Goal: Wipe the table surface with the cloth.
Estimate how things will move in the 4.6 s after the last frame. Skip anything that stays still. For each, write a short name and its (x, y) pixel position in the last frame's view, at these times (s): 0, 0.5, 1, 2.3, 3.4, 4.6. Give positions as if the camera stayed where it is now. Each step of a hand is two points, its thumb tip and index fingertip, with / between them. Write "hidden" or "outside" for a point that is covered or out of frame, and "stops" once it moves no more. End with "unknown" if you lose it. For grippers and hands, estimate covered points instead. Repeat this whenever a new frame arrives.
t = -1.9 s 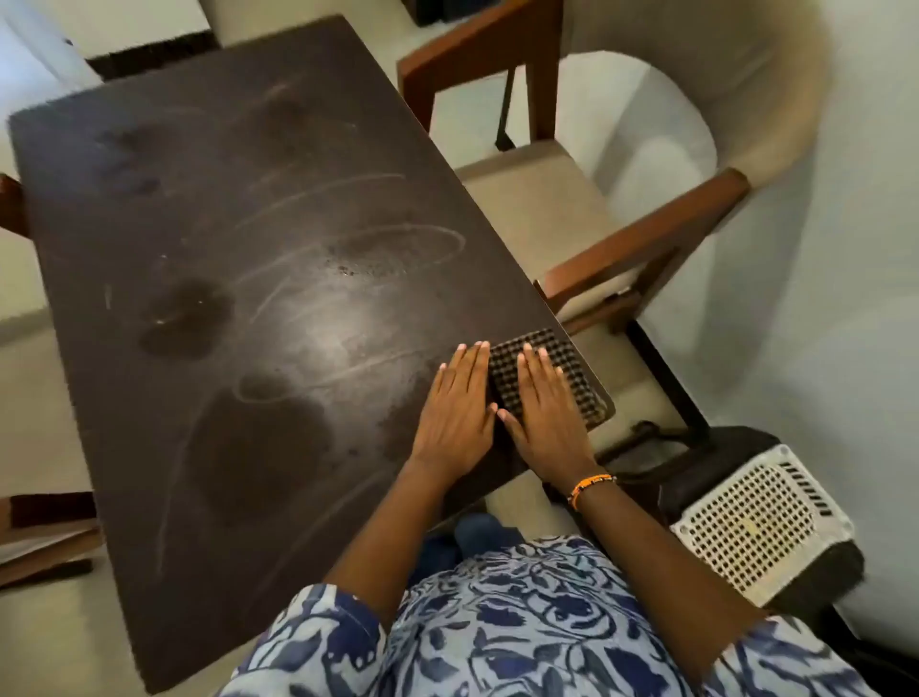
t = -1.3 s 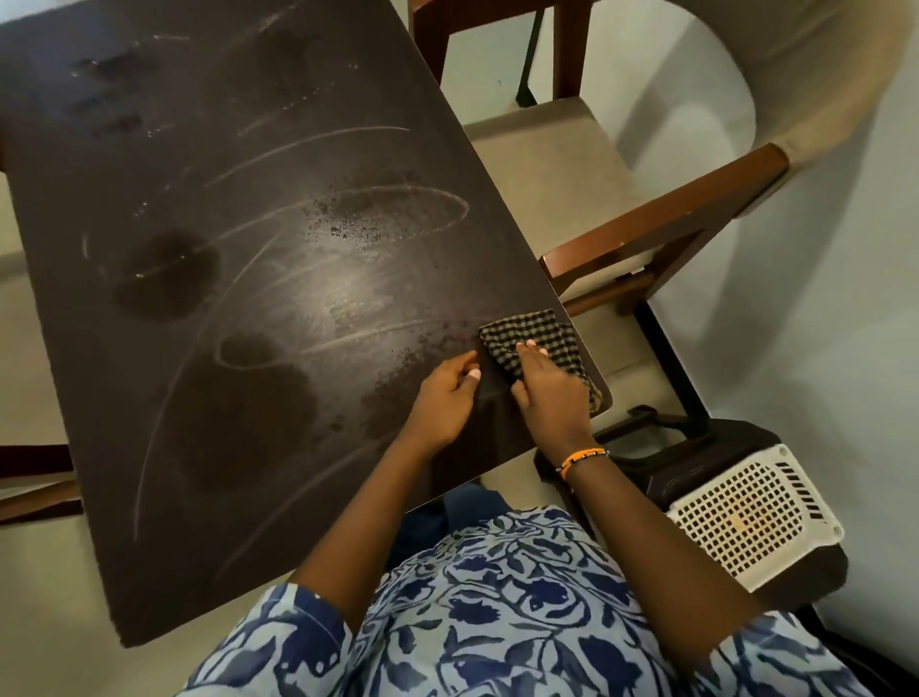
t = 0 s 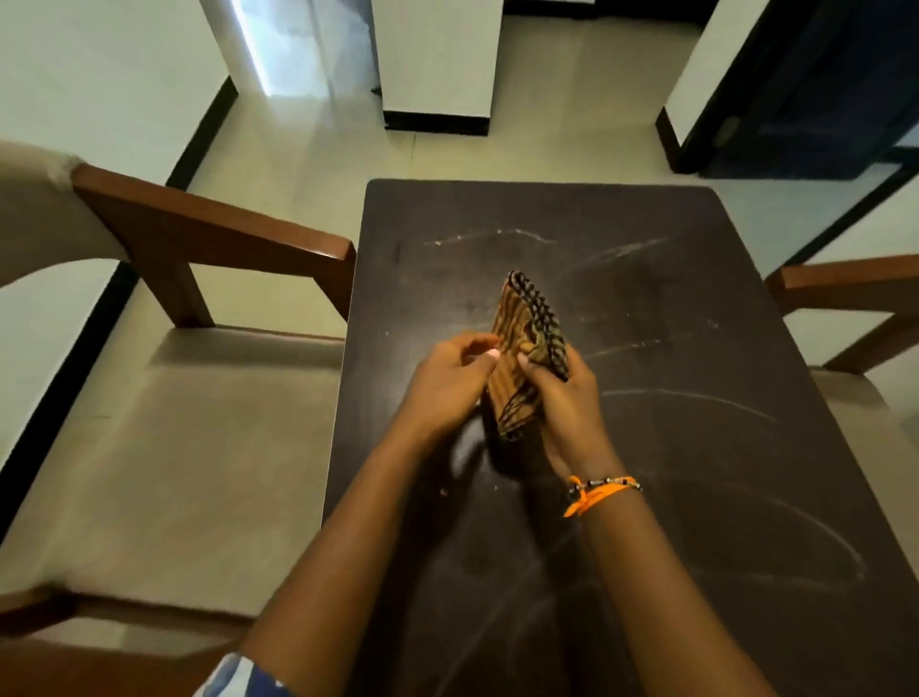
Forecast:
folded checkered cloth: (524, 352) (508, 251) (435, 219) (456, 191) (539, 229) (556, 226)
left hand: (493, 345)/(502, 331) (408, 298)/(379, 263) (413, 269)/(383, 242) (422, 274)/(370, 238) (423, 320)/(361, 268) (512, 322)/(463, 256)
right hand: (512, 362)/(515, 333) (475, 259)/(489, 230) (415, 233)/(410, 202) (432, 197)/(438, 171) (512, 237)/(521, 210) (520, 229)/(530, 206)

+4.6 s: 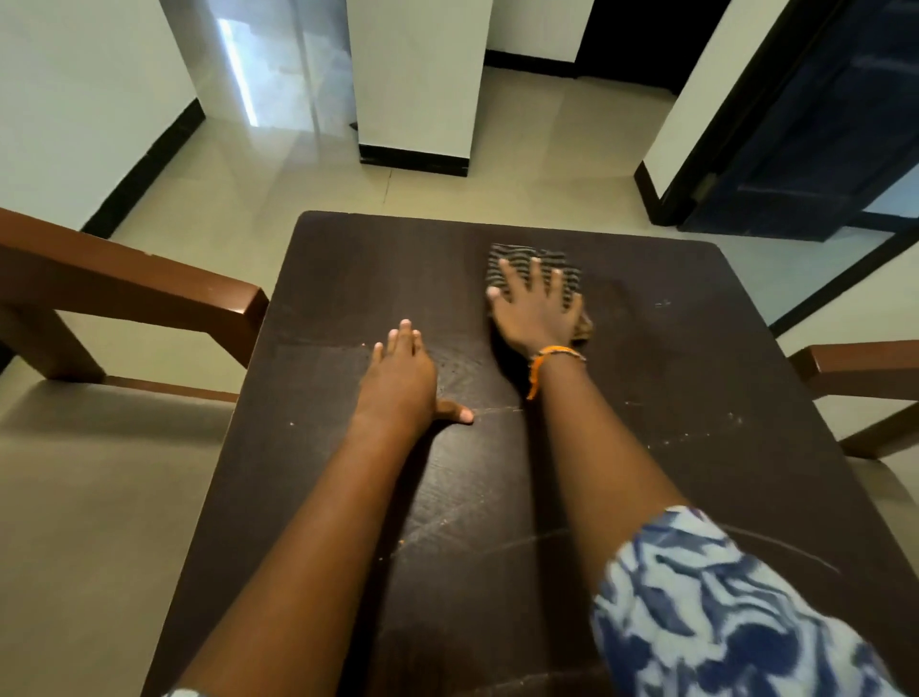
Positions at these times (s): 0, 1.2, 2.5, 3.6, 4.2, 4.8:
folded checkered cloth: (537, 287) (449, 233) (742, 301) (720, 267) (728, 332) (648, 340)
left hand: (475, 417)/(414, 321) (516, 375)/(485, 300) (633, 397)/(578, 308) (624, 411)/(573, 312) (625, 406)/(560, 318) (590, 450)/(525, 360)
right hand: (492, 288)/(506, 259) (418, 248)/(416, 218) (709, 308)/(716, 276) (693, 263)/(696, 238) (684, 333)/(689, 298) (613, 349)/(608, 309)

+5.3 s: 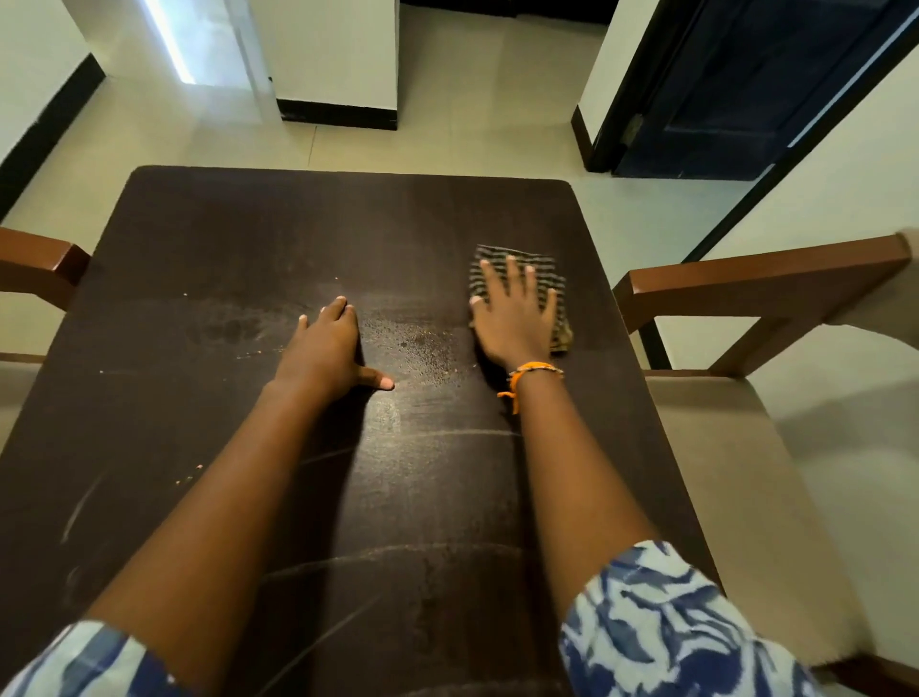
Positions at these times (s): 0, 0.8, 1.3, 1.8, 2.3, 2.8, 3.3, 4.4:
folded checkered cloth: (518, 293) (556, 318) (467, 302) (242, 290) (398, 305) (165, 273) (98, 334) (121, 359)
left hand: (395, 389)/(349, 303) (397, 386)/(352, 301) (312, 388)/(252, 302) (190, 411)/(127, 320) (146, 417)/(48, 342) (58, 403)/(43, 342) (22, 416)/(41, 366) (44, 462)/(17, 393)
right hand: (477, 294)/(488, 256) (516, 317)/(528, 278) (424, 307)/(436, 265) (189, 312)/(200, 263) (355, 320)/(372, 275) (108, 288)/(120, 243) (55, 375)/(40, 324) (82, 396)/(67, 343)

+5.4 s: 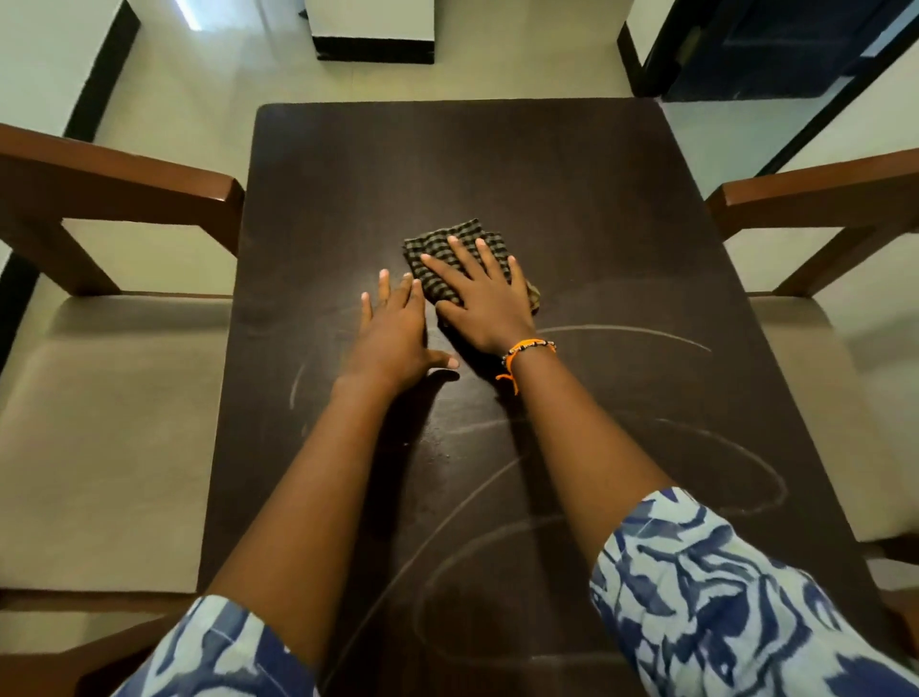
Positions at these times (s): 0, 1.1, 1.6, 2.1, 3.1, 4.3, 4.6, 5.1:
folded checkered cloth: (465, 269) (572, 260) (707, 249) (745, 353) (724, 331) (557, 338) (401, 328) (435, 321)
left hand: (459, 360)/(413, 271) (567, 363)/(528, 284) (621, 381)/(593, 295) (620, 383)/(592, 297) (543, 424)/(499, 334) (424, 395)/(397, 334) (307, 405)/(275, 349) (262, 432)/(219, 385)
right hand: (438, 299)/(426, 252) (540, 287)/(534, 239) (671, 254)/(680, 214) (697, 369)/(712, 322) (681, 335)/(699, 300) (512, 341)/(532, 291) (349, 340)/(365, 286) (395, 338)/(400, 284)

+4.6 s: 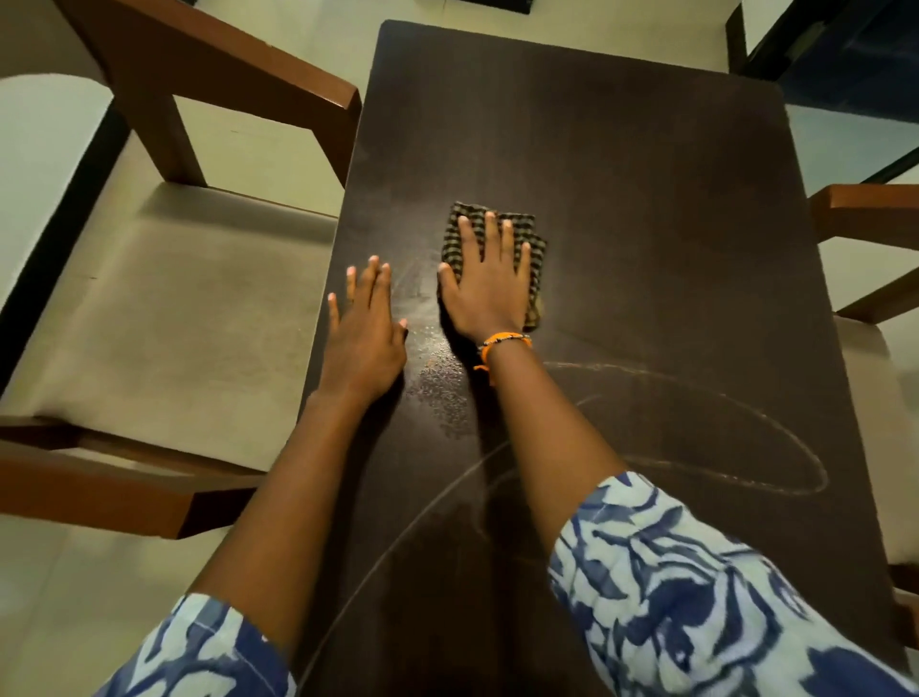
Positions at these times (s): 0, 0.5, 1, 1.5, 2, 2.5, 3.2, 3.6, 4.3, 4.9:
folded checkered cloth: (492, 263) (526, 262) (420, 226) (380, 185) (357, 260) (571, 280) (358, 303) (590, 307) (602, 321) (711, 345)
left hand: (400, 314)/(380, 257) (356, 330)/(323, 280) (318, 331)/(319, 284) (314, 336)/(312, 280) (310, 343)/(312, 300) (316, 353)/(315, 309) (306, 363)/(297, 328) (374, 359)/(370, 301) (508, 372)/(502, 310) (615, 389)/(613, 326)
right hand: (443, 263)/(466, 216) (487, 271)/(500, 220) (374, 231)/(390, 181) (337, 194)/(345, 146) (315, 277)/(318, 223) (534, 283)/(560, 239) (325, 334)/(315, 277) (551, 312)/(574, 265) (559, 331)/(572, 278) (666, 330)/(696, 293)

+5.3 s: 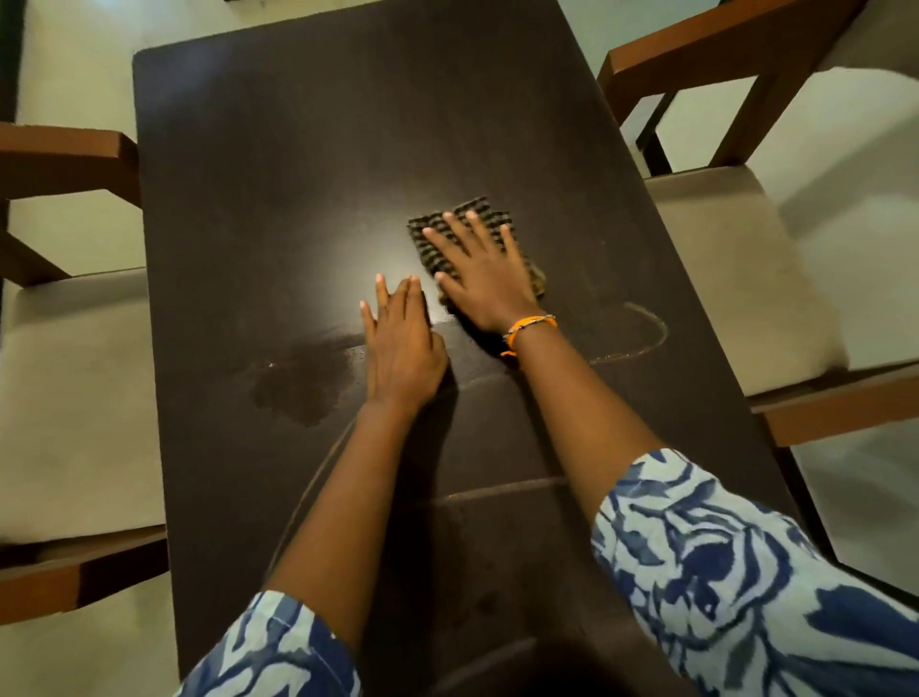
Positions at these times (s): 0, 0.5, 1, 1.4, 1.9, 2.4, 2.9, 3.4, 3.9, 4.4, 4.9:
folded checkered cloth: (471, 254) (623, 256) (577, 201) (630, 191) (659, 261) (521, 302) (646, 308) (537, 321) (556, 321) (365, 342) (453, 333)
left hand: (425, 322)/(409, 269) (554, 335)/(492, 267) (586, 342)/(490, 271) (590, 362)/(493, 269) (569, 383)/(485, 305) (525, 410)/(437, 328) (530, 408)/(437, 327) (527, 408)/(430, 337) (469, 431)/(367, 351) (346, 452)/(233, 386) (333, 452)/(227, 379)
right hand: (440, 272)/(430, 225) (582, 251)/(597, 205) (542, 216)/(532, 172) (594, 202)/(589, 159) (619, 271)/(620, 222) (494, 337)/(470, 289) (593, 315)/(612, 264) (507, 356)/(486, 304) (509, 332)/(524, 275) (335, 381)/(318, 322) (410, 346)/(423, 290)

